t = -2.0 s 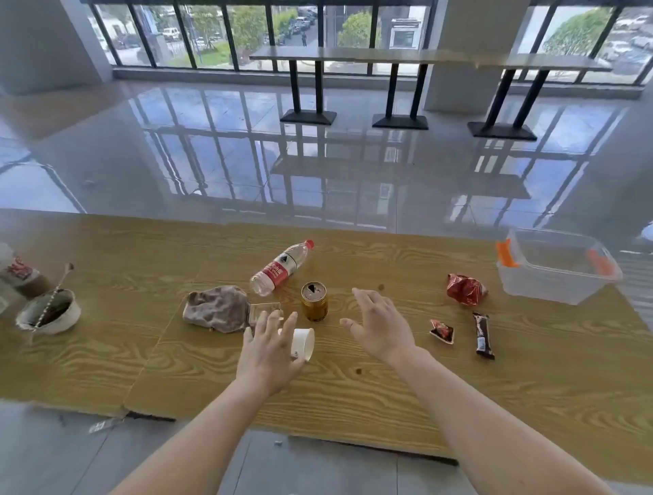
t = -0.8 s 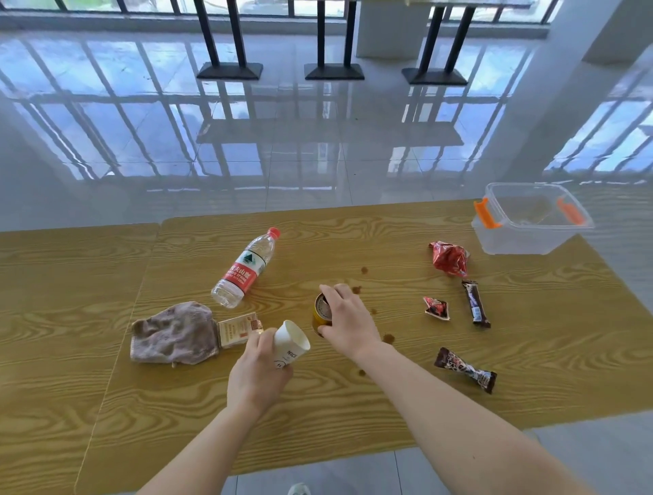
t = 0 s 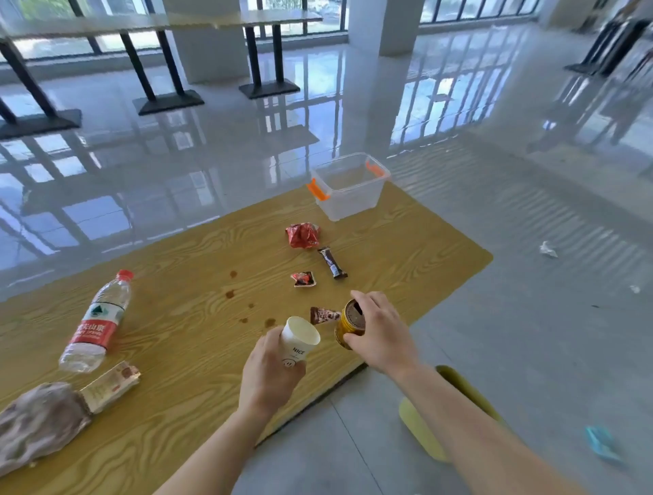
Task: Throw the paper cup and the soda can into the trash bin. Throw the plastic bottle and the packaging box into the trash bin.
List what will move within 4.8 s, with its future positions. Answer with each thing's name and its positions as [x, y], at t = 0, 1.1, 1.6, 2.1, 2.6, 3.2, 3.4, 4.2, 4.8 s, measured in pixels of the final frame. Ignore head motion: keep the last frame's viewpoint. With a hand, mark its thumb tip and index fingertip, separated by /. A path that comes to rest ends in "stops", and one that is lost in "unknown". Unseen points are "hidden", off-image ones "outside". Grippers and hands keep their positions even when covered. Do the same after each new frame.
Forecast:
white paper cup: [297, 341] [444, 402] [445, 407] [442, 406] [442, 406] [442, 406] [442, 406] hidden hidden
gold soda can: [350, 322] [489, 414] [477, 422] [468, 422] [468, 422] [468, 422] [468, 422] hidden hidden
left hand: [304, 363]/[288, 333] [461, 408]/[448, 390] [457, 410]/[444, 388] [457, 395]/[451, 370] [488, 370]/[479, 340] [476, 338]/[462, 297] [440, 326]/[421, 284] [203, 356]/[165, 321] [127, 382]/[83, 356]
right hand: [344, 333]/[355, 289] [483, 415]/[491, 396] [471, 430]/[479, 414] [483, 406]/[488, 394] [505, 383]/[508, 367] [499, 336]/[504, 308] [466, 319]/[468, 284] [240, 327]/[239, 289] [154, 340]/[146, 311]

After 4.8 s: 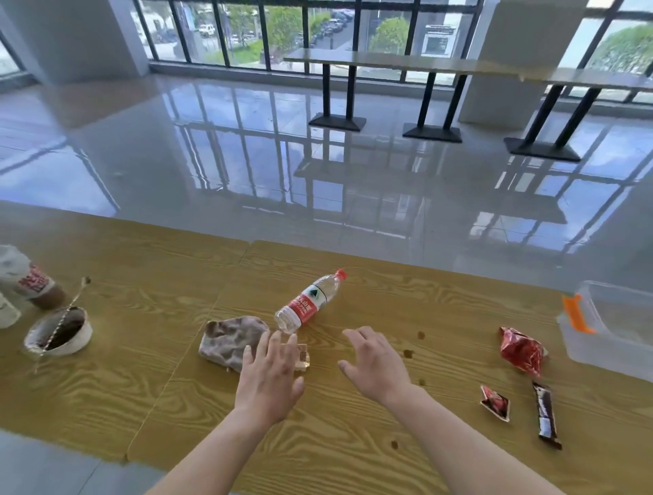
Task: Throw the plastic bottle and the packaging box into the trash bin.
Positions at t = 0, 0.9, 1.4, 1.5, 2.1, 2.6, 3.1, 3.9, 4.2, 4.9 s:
plastic water bottle with red label: [309, 301] [305, 301] [329, 306] [333, 307] [394, 344] outside outside outside outside outside
small beige packaging box: [299, 357] [299, 358] [300, 348] [303, 345] [351, 353] [467, 494] outside outside outside outside
left hand: [303, 374]/[292, 330] [281, 382]/[289, 357] [289, 371]/[293, 346] [292, 367]/[295, 344] [334, 370]/[341, 350] outside/[458, 481] outside outside outside outside
right hand: [339, 359]/[346, 327] [315, 307]/[295, 281] [321, 314]/[325, 300] [324, 318]/[334, 302] [381, 353]/[406, 338] outside outside outside outside outside

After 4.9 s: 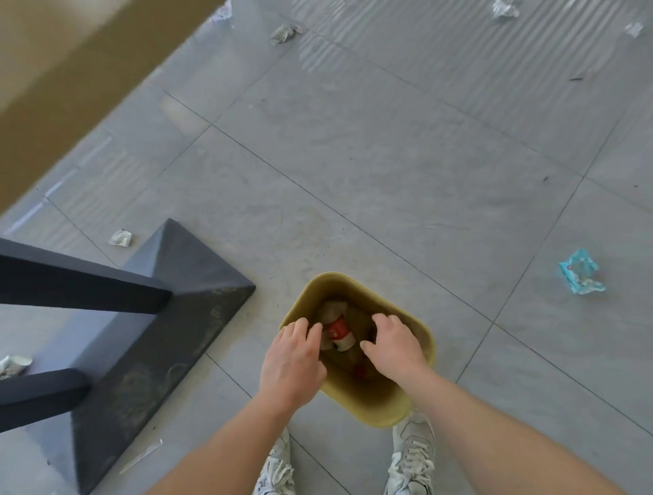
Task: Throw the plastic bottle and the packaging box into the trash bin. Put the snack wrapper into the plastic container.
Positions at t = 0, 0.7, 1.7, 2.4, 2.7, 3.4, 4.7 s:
left hand: [320, 356]/[322, 325] [279, 428]/[263, 314] unknown
right hand: [362, 337]/[375, 314] [356, 383]/[384, 300] unknown

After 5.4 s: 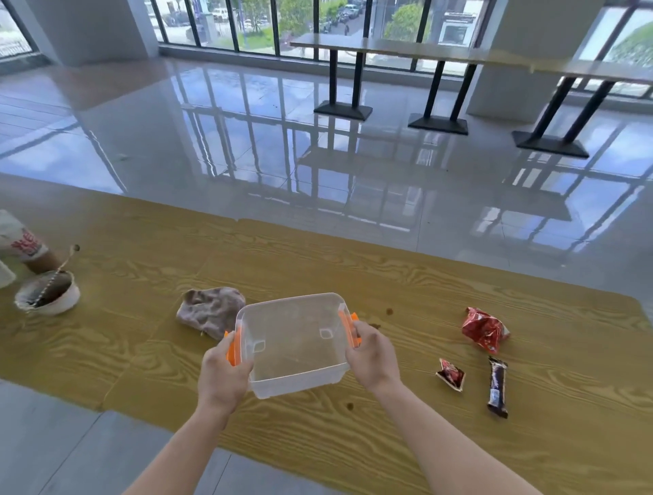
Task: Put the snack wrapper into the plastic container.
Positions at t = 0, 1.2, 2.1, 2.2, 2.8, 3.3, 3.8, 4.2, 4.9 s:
clear plastic container with orange latches: [294, 344] [306, 351] stops
brown and white patterned snack wrapper: hidden [365, 324] [294, 366] stops
small red and black snack packet: [451, 375] [451, 375] [451, 375] [449, 373] [436, 367] [319, 337] [331, 370] stops
dark brown snack bar wrapper: [497, 386] [497, 386] [497, 386] [497, 386] [497, 386] [497, 386] [497, 386] [497, 386] [467, 350]
left hand: [252, 357]/[243, 332] [269, 344]/[249, 318] [268, 351]/[251, 323] [265, 352]/[249, 324] [262, 353]/[248, 335] [260, 351]/[248, 331] [262, 353]/[246, 322] [263, 353]/[248, 337] [268, 352]/[248, 323]
right hand: [355, 341]/[350, 347] [369, 334]/[361, 317] [398, 322]/[397, 308] [420, 339]/[422, 322] [435, 370]/[435, 363] [316, 342]/[316, 330] [328, 346]/[324, 328] [444, 352]/[447, 337] [468, 365]/[473, 349]

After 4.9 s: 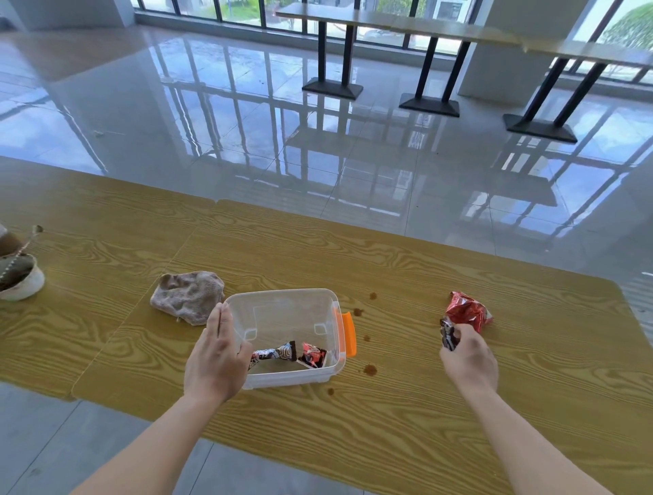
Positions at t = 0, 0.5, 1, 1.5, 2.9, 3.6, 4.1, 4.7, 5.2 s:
dark brown snack bar wrapper: [448, 334] [282, 317] [284, 326] [277, 334] stops
crumpled red snack bag: [467, 310] [467, 310] [467, 310] [467, 310] [418, 298] [295, 322] [301, 352] [514, 319] [514, 319]
left hand: [243, 339]/[223, 309] [244, 339]/[222, 306] [240, 340]/[219, 308] [244, 339]/[222, 307] [243, 338]/[222, 307] [243, 337]/[222, 306] [240, 339]/[221, 307] [226, 332]/[232, 328] [224, 328]/[229, 325]
right hand: [448, 349]/[454, 333] [301, 326]/[279, 308] [304, 329]/[289, 326] [419, 308]/[416, 288] [422, 298]/[423, 275] [299, 318]/[280, 292] [287, 337]/[278, 321] [330, 319]/[333, 303] [332, 330]/[336, 316]

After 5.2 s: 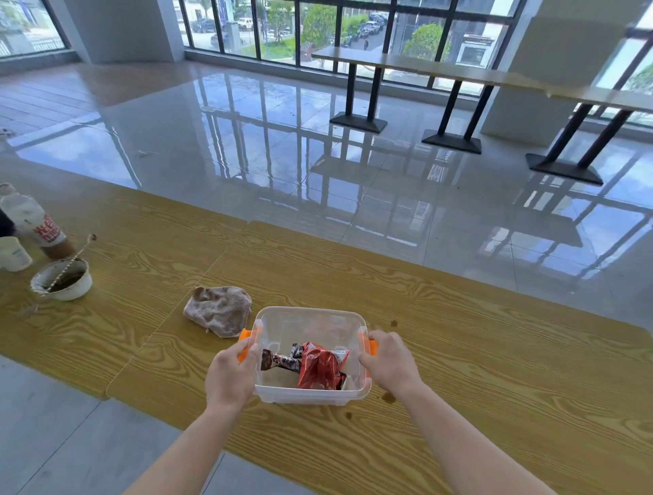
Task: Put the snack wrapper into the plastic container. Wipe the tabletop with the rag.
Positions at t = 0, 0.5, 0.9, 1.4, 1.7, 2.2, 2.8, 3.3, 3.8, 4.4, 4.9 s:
clear plastic container with orange latches: [311, 354] [363, 344] [456, 350] [561, 348] [585, 342] [589, 330] [590, 321] [592, 320] [597, 324] [597, 324] hidden
left hand: [255, 341]/[259, 338] [313, 318]/[309, 304] [415, 307]/[409, 295] [526, 301]/[518, 298] [550, 300]/[541, 294] [559, 299]/[550, 290] [561, 300]/[545, 285] [569, 294]/[554, 275] [541, 292]/[533, 259] [373, 296]/[359, 260] [231, 315]/[223, 296]
right hand: [356, 352]/[360, 339] [412, 351]/[427, 328] [512, 367]/[536, 352] [631, 370]/[640, 363] outside outside outside/[648, 325] [650, 331]/[652, 323] [592, 308]/[597, 294] [410, 295]/[413, 269] [255, 302]/[256, 281]

